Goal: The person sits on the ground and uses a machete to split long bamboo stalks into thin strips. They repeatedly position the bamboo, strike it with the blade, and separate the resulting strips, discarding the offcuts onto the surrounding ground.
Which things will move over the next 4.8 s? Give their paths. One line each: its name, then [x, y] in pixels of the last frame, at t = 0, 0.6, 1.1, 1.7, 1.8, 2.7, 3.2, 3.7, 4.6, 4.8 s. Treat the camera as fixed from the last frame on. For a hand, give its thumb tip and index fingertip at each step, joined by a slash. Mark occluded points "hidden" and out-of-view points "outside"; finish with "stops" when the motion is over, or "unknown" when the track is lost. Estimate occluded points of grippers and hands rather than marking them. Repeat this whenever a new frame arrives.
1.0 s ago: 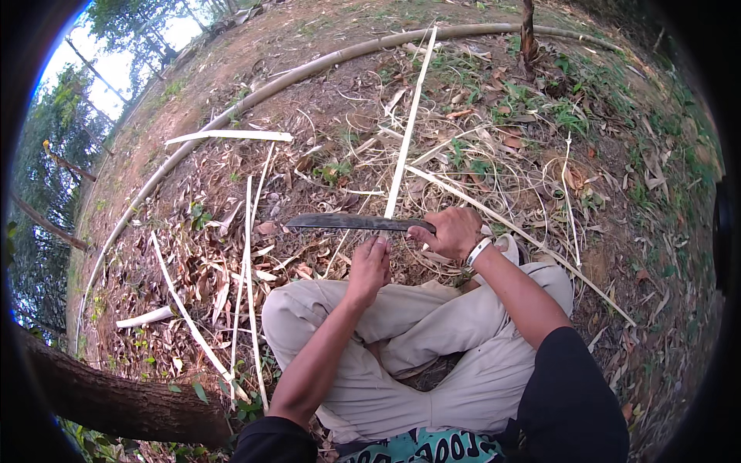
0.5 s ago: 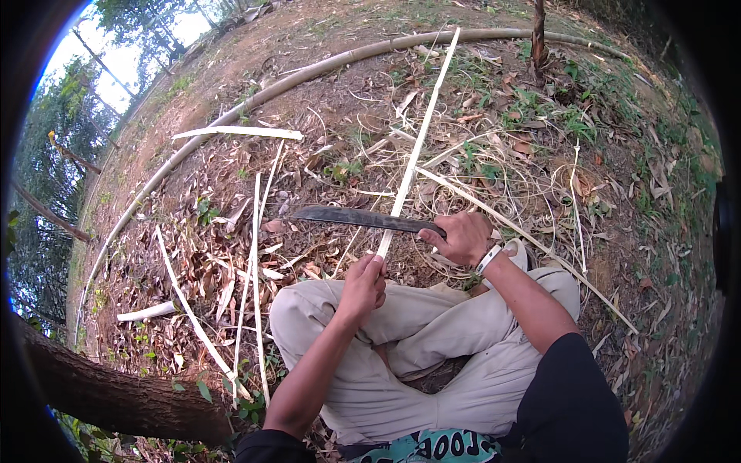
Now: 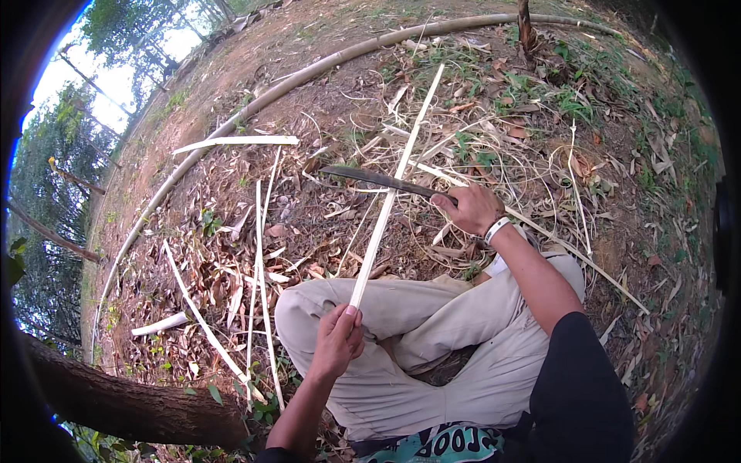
dark machete: [403, 185] [397, 189] [369, 239] [378, 235] [392, 222] [436, 164] [462, 151] [410, 158] [426, 180] [424, 192]
long pale bamboo strip: [391, 194] [398, 190] [385, 206] [382, 235] [387, 237] [392, 254] [341, 140] [319, 109] [233, 199] [199, 204]
left hand: [353, 308]/[358, 325] [348, 332]/[353, 348] [336, 358]/[342, 373] [342, 371]/[348, 387] [341, 374]/[347, 391] [333, 404]/[337, 420] [354, 291]/[376, 297] [380, 213]/[394, 206] [230, 204]/[264, 185] [239, 191]/[275, 189]
right hand: [431, 201]/[454, 210] [425, 214]/[447, 224] [413, 239]/[441, 242] [418, 236]/[445, 242] [422, 232]/[449, 239] [452, 186]/[474, 199] [455, 165]/[456, 186] [416, 223]/[420, 219] [421, 214]/[427, 218] [431, 219]/[438, 218]

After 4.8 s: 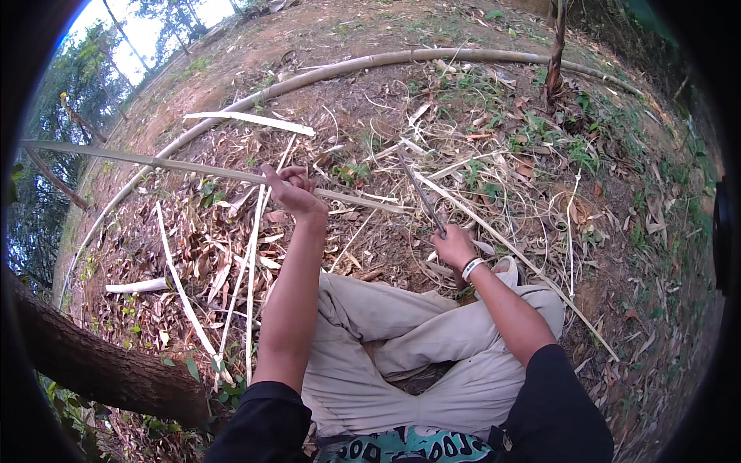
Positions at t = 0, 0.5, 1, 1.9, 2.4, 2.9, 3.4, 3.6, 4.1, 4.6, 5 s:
dark machete: [430, 208] [386, 229] [369, 226] [388, 236] [410, 230] [393, 225] [405, 227] [402, 226] [411, 229] [392, 225] [407, 230]
long pale bamboo strip: [214, 171] [227, 142] [217, 171] [216, 163] [258, 145] [248, 152] [236, 155] [235, 159] [233, 160] [237, 176] [224, 193]
left hand: [258, 168]/[293, 174] [287, 161]/[311, 174] [279, 177]/[307, 185] [286, 177]/[305, 177] [313, 163]/[326, 167] [313, 164]/[322, 167] [316, 170]/[324, 172] [309, 170]/[316, 173] [306, 169]/[313, 171] [306, 183]/[311, 183] [305, 194]/[309, 193]
right hand: [431, 235]/[438, 235] [398, 250]/[402, 244] [392, 256]/[394, 246] [403, 257]/[406, 253] [422, 254]/[426, 252] [412, 257]/[414, 247] [423, 253]/[424, 252] [415, 254]/[417, 253] [424, 252]/[426, 255] [411, 258]/[413, 251] [421, 257]/[423, 254]

